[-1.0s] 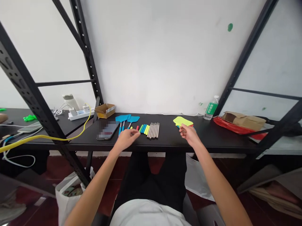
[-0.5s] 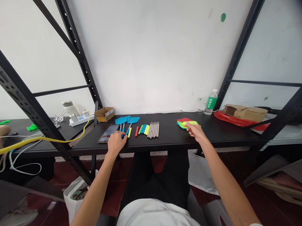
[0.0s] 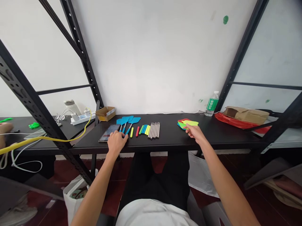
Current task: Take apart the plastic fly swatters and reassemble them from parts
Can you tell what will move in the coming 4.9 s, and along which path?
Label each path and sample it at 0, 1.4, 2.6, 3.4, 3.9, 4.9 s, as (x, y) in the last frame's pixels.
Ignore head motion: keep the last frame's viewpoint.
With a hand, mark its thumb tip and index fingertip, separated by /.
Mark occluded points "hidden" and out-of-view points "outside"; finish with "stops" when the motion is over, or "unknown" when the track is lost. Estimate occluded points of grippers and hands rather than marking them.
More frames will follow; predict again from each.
blue mesh swatter head: (134, 120) (200, 126) (211, 143) (201, 130) (208, 129) (160, 113)
metal swatter rod: (130, 127) (175, 130) (179, 137) (174, 129) (171, 128) (176, 143)
blue handle grip: (127, 132) (159, 133) (153, 134) (154, 130) (146, 127) (131, 134)
left hand: (127, 135)/(124, 137) (153, 135)/(153, 135) (145, 127)/(135, 140) (148, 132)/(149, 131) (136, 123)/(135, 135) (133, 135)/(134, 134)
right hand: (185, 124)/(183, 128) (170, 121)/(164, 131) (168, 131)/(172, 145) (168, 124)/(172, 137) (170, 125)/(171, 134) (166, 125)/(163, 129)

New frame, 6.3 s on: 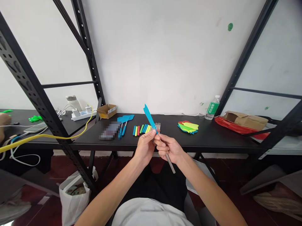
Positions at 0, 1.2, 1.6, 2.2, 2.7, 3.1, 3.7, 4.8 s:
blue mesh swatter head: (150, 117) (117, 109) (118, 111) (152, 126) (174, 126) (182, 123) stops
metal swatter rod: (167, 157) (166, 134) hidden hidden hidden hidden hidden hidden
left hand: (155, 129)/(158, 135) (134, 120)/(131, 122) (136, 120)/(133, 122) (156, 134)/(152, 138) (145, 129)/(146, 131) (137, 127)/(139, 128) (124, 134)/(126, 132) (128, 129)/(130, 127)
right hand: (158, 134)/(159, 139) (163, 125)/(165, 119) unknown

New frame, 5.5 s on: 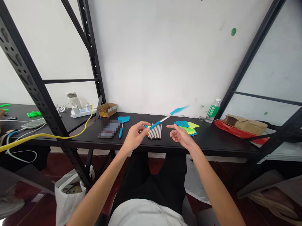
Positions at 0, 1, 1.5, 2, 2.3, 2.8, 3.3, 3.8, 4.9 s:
blue mesh swatter head: (178, 110) (199, 131) (203, 134) (207, 149) (200, 130) (203, 135) (214, 136) (209, 133) (210, 138)
metal swatter rod: (165, 119) (175, 130) (172, 131) (169, 138) (175, 128) (175, 131) (175, 129) (174, 134) (173, 132)
blue handle grip: (155, 125) (159, 130) (154, 130) (148, 132) (158, 127) (158, 129) (152, 126) (151, 135) (147, 130)
left hand: (150, 129)/(151, 126) (151, 128)/(148, 138) (146, 123)/(138, 135) (144, 123)/(136, 134) (150, 125)/(148, 132) (149, 128)/(147, 132) (142, 122)/(141, 133) (158, 137)/(156, 135) (150, 128)/(148, 128)
right hand: (174, 124)/(168, 127) (172, 126)/(176, 137) (171, 125)/(169, 138) (167, 136)/(163, 142) (177, 121)/(172, 134) (171, 126)/(169, 138) (176, 125)/(171, 134) (168, 128)/(162, 137) (169, 128)/(161, 129)

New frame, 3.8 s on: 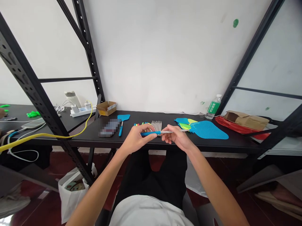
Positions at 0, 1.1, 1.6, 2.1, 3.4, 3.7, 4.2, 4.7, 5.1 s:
blue mesh swatter head: (209, 130) (209, 134) (228, 133) (226, 121) (146, 114) (148, 113) (143, 110) (142, 110) (141, 110)
metal swatter rod: (173, 132) (172, 129) (185, 124) (182, 127) (161, 162) (161, 155) (165, 147) (170, 143) (171, 140)
blue handle grip: (151, 133) (146, 127) (132, 125) (133, 127) stops
left hand: (157, 134)/(155, 133) (149, 126)/(148, 126) (129, 128)/(131, 123) (135, 130)/(134, 127) (152, 131)/(156, 138) (152, 127)/(153, 137) (148, 123)/(150, 127) stops
right hand: (167, 125)/(161, 134) (168, 125)/(161, 127) (182, 119)/(174, 121) (180, 118)/(176, 126) (156, 134)/(158, 142) (155, 133)/(154, 140) (157, 131)/(154, 136) (170, 124)/(173, 136) (169, 122)/(170, 130)

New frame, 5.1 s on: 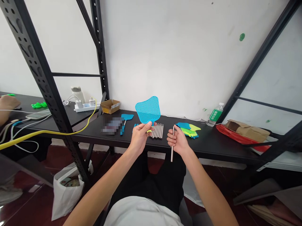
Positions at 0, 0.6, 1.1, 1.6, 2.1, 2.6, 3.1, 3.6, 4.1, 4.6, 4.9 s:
blue mesh swatter head: (148, 110) (134, 111) (147, 119) (164, 129) (189, 125) stops
metal swatter rod: (173, 144) (169, 132) hidden hidden hidden hidden hidden hidden hidden hidden hidden
blue fly swatter with metal rod: (127, 117) (127, 117) (127, 117) (127, 117) (127, 117) (126, 117) (128, 116) (171, 108) (207, 133) (203, 133) (206, 133)
blue handle grip: (123, 130) (123, 130) (123, 130) (123, 130) (124, 128) (126, 128) (135, 124) (148, 118) (164, 131) stops
left hand: (152, 123)/(153, 127) (150, 122)/(151, 129) (155, 127)/(154, 134) (157, 133)/(157, 138) (127, 129)/(126, 127) (126, 131)/(127, 129) (126, 127)/(129, 125) (140, 121)/(143, 120) (159, 132)/(161, 130) (159, 132)/(158, 128) (157, 131)/(155, 131)
right hand: (173, 126)/(173, 133) (165, 129)/(166, 123) (170, 128)/(166, 130) (168, 132)/(168, 138) (184, 127)/(181, 133) (178, 130)/(177, 136) (176, 131)/(175, 136) (177, 128)/(173, 133) (188, 120)/(173, 132) (179, 123)/(183, 138) (178, 126)/(185, 139)

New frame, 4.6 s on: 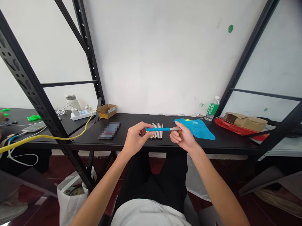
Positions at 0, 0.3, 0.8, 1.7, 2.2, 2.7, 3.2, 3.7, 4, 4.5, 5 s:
blue fly swatter with metal rod: (198, 129) (201, 129) (209, 135) (234, 137) (230, 137) (236, 160) (221, 135) (212, 135) (212, 138) (222, 133) (224, 133)
blue handle grip: (158, 129) (157, 131) (158, 132) (162, 137) (162, 135) (153, 136) (157, 128) (155, 129) (150, 131) (145, 129) (130, 120)
left hand: (154, 132)/(153, 129) (152, 132)/(150, 132) (147, 129)/(139, 139) (143, 131)/(143, 131) (148, 136)/(148, 138) (139, 124)/(130, 137) (148, 129)/(147, 128) (147, 129)/(145, 129) (136, 122)/(131, 138) (140, 123)/(141, 129) (129, 124)/(129, 121)
right hand: (174, 121)/(179, 136) (173, 125)/(181, 137) (176, 125)/(181, 141) (189, 127)/(194, 148) unknown

